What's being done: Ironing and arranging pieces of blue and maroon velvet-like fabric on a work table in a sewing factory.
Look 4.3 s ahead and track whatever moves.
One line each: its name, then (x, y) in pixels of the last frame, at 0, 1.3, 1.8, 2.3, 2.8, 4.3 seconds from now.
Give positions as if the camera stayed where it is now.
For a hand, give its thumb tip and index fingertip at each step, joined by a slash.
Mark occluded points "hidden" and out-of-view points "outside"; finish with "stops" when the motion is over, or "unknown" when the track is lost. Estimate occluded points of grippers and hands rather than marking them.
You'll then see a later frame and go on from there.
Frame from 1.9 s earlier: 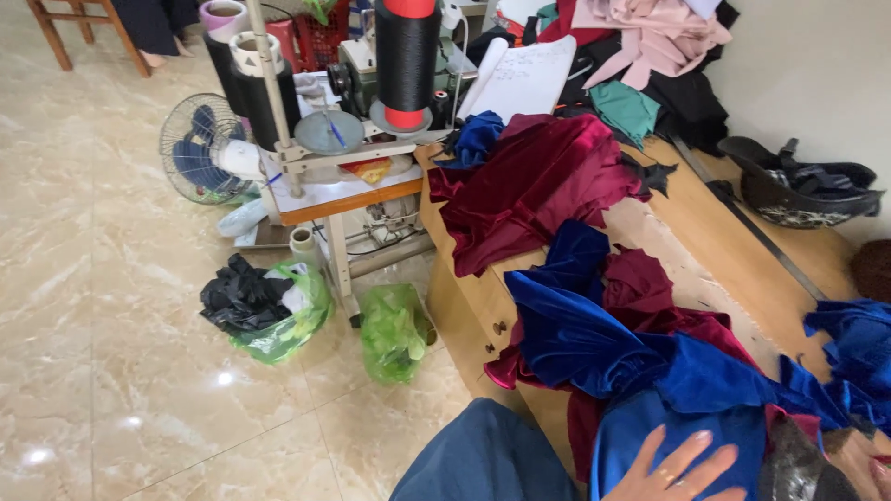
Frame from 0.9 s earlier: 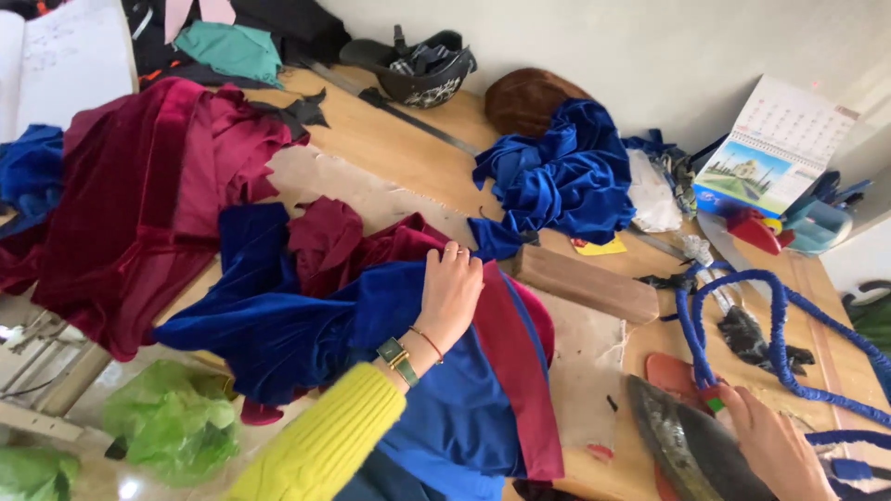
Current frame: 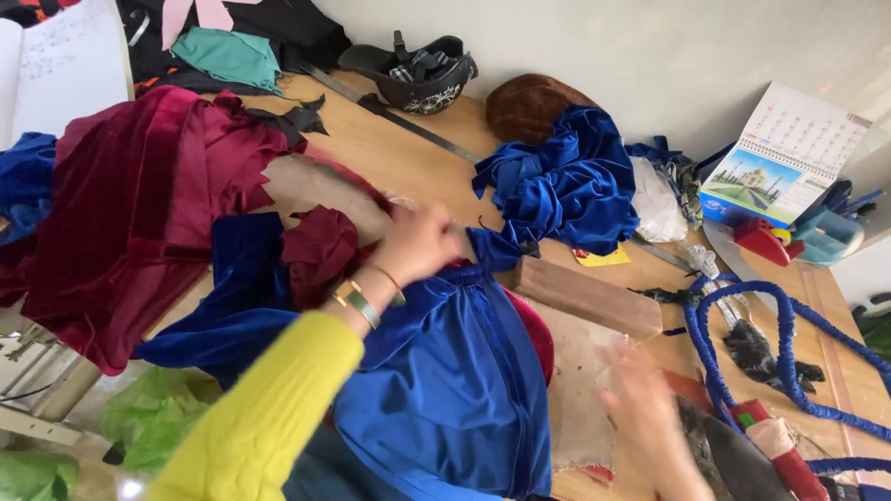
blue velvet garment: (411, 369) (313, 376) (290, 385) (191, 409) (332, 291) (383, 342)
maroon fabric strip: (348, 181) (361, 202) stops
left hand: (449, 239)/(437, 226) (292, 281)/(281, 262) (259, 325)/(248, 284) (75, 323)/(79, 256) outside (111, 378)/(170, 366)
right hand: (602, 396)/(606, 354) outside/(392, 498) (321, 435)/(349, 339) unknown

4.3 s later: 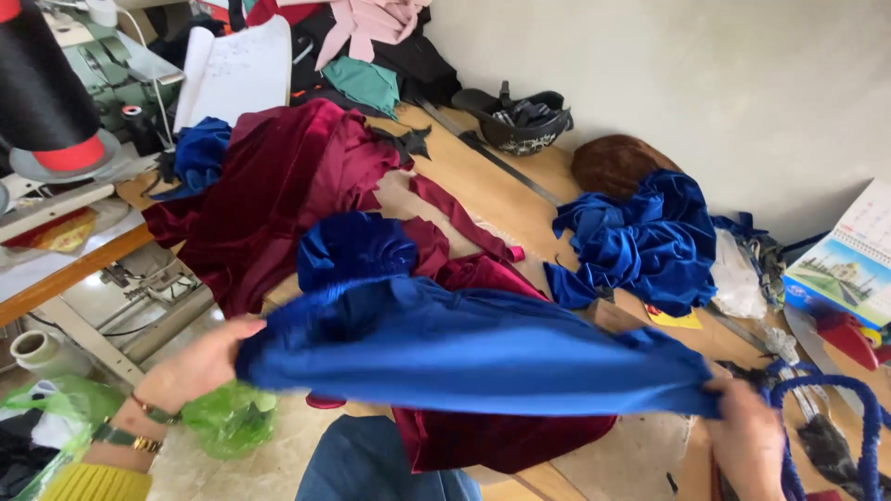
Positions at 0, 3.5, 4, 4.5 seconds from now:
blue velvet garment: (459, 348) (383, 403) (401, 394) (385, 422)
left hand: (265, 317)/(302, 319) (422, 278)/(416, 272) outside/(508, 490) (315, 450)/(330, 397)

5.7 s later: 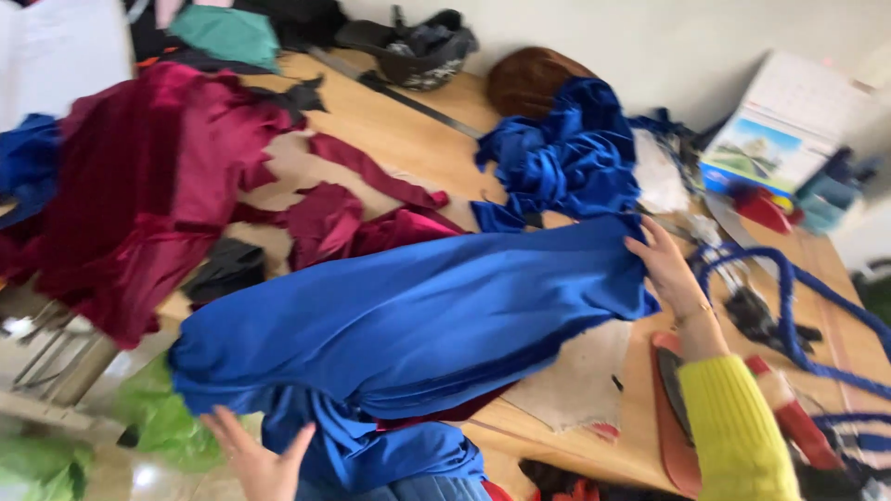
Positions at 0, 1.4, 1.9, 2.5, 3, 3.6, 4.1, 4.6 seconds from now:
blue velvet garment: (397, 320) hidden (377, 161) (339, 292) (336, 315) (298, 304) stops
maroon fabric strip: (373, 170) (373, 170) (373, 170) (373, 170) (373, 170) (373, 170) (375, 178) (505, 215)

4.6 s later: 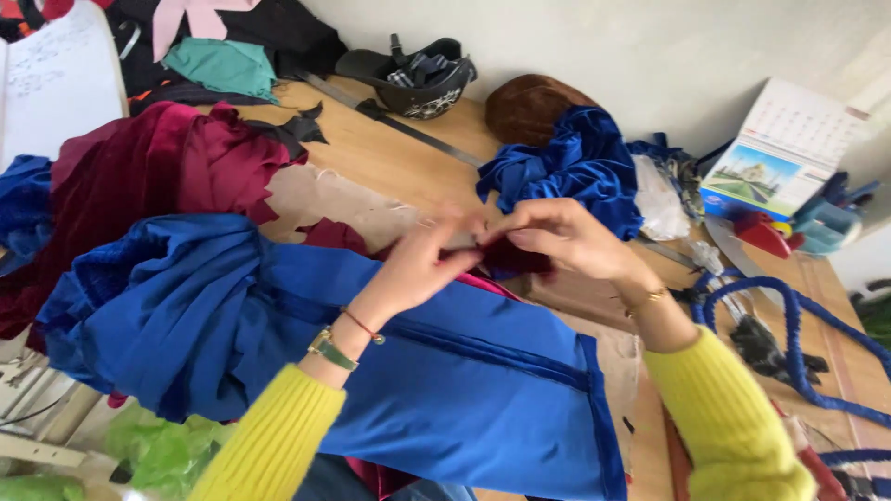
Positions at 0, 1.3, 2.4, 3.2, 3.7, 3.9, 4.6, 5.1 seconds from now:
maroon fabric strip: (508, 255) (484, 351) (492, 369) (500, 353) (504, 350) (502, 355) (495, 351) (524, 355)
left hand: (483, 261)/(482, 231) (453, 382)/(436, 378) (430, 341)/(428, 344) (434, 309)/(437, 286) (421, 365)/(439, 357) (447, 378)/(445, 360) (416, 374)/(405, 332) (386, 354)/(384, 331)
right hand: (502, 236)/(499, 244) (616, 374)/(618, 361) (571, 373)/(578, 366) (591, 370)/(595, 355) (537, 383)/(535, 371) (536, 390)/(534, 375) (554, 409)/(555, 374) (453, 338)/(452, 339)

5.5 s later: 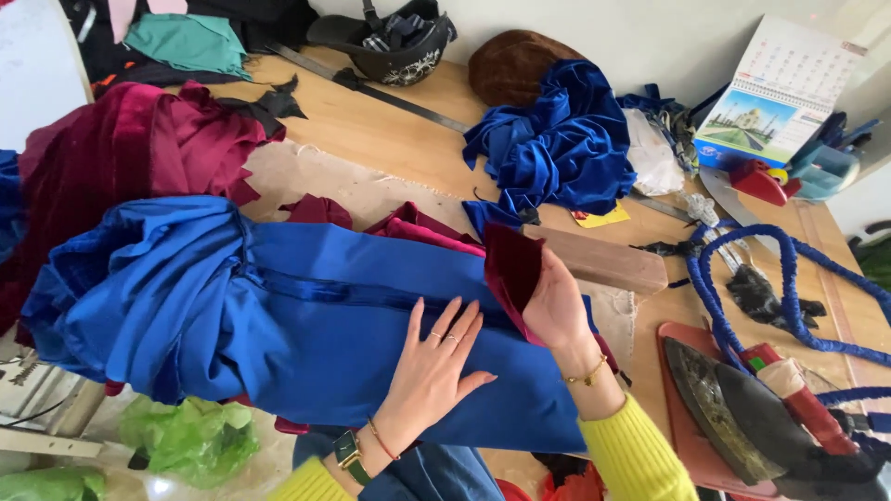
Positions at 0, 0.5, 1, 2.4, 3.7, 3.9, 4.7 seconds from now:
blue velvet garment: (299, 320) (301, 317) (263, 313) stops
maroon fabric strip: (518, 285) (539, 308) (497, 309) (377, 295) stops
steam iron with red handle: (752, 413) (752, 413) (752, 413) (755, 408) (534, 335) (555, 349) (470, 318)
left hand: (498, 374)/(483, 317) (418, 330)/(406, 292) (403, 292)/(396, 294) (365, 329)/(349, 304) (340, 278)/(351, 255) (338, 279)/(351, 255) (311, 275)/(319, 250)
right hand: (543, 249)/(517, 236) (487, 289)/(468, 287) (492, 356)/(486, 311) (763, 370)/(762, 343) (514, 310)/(537, 276) (555, 325)/(577, 299) (448, 290)/(471, 259)

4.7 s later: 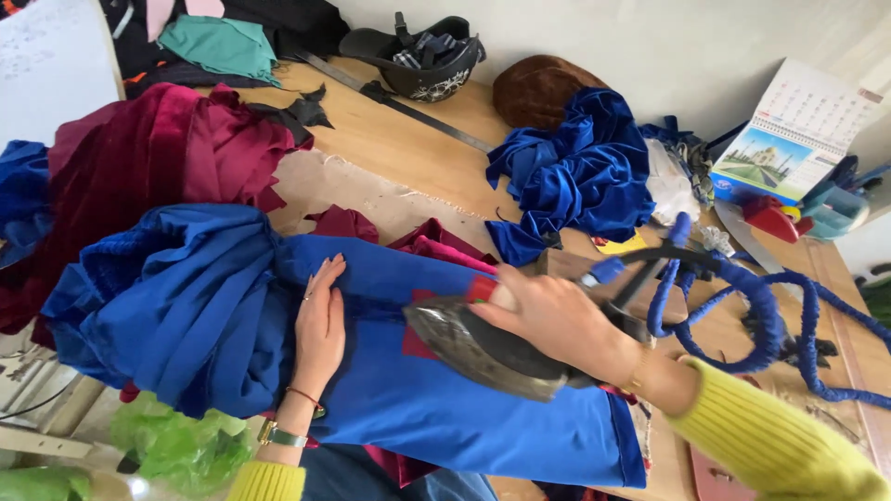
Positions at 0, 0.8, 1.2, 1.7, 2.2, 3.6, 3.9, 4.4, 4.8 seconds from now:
blue velvet garment: (285, 327) (285, 327) (285, 327) (285, 327) (285, 327) (374, 331) (301, 349) (376, 353) (346, 330)
maroon fabric strip: (422, 334) (422, 334) (422, 334) (422, 334) (541, 348) (389, 239) stops
steam iron with red handle: (501, 345) (481, 327) (523, 341) (691, 428) (778, 459) stops
left hand: (336, 289)/(345, 264) (333, 284)/(343, 263) (335, 285)/(345, 263) (363, 303)/(357, 277) (432, 299)/(422, 303) (502, 321)/(515, 315) (364, 470)/(377, 442) (420, 293)/(412, 253) (459, 320)/(461, 277)
right hand: (478, 314)/(500, 283) (449, 299)/(476, 272) (500, 321)/(521, 291) (701, 382)/(694, 384) (794, 402)/(787, 406) (629, 328)/(629, 316) outside (564, 320)/(565, 326) (595, 330)/(593, 295)

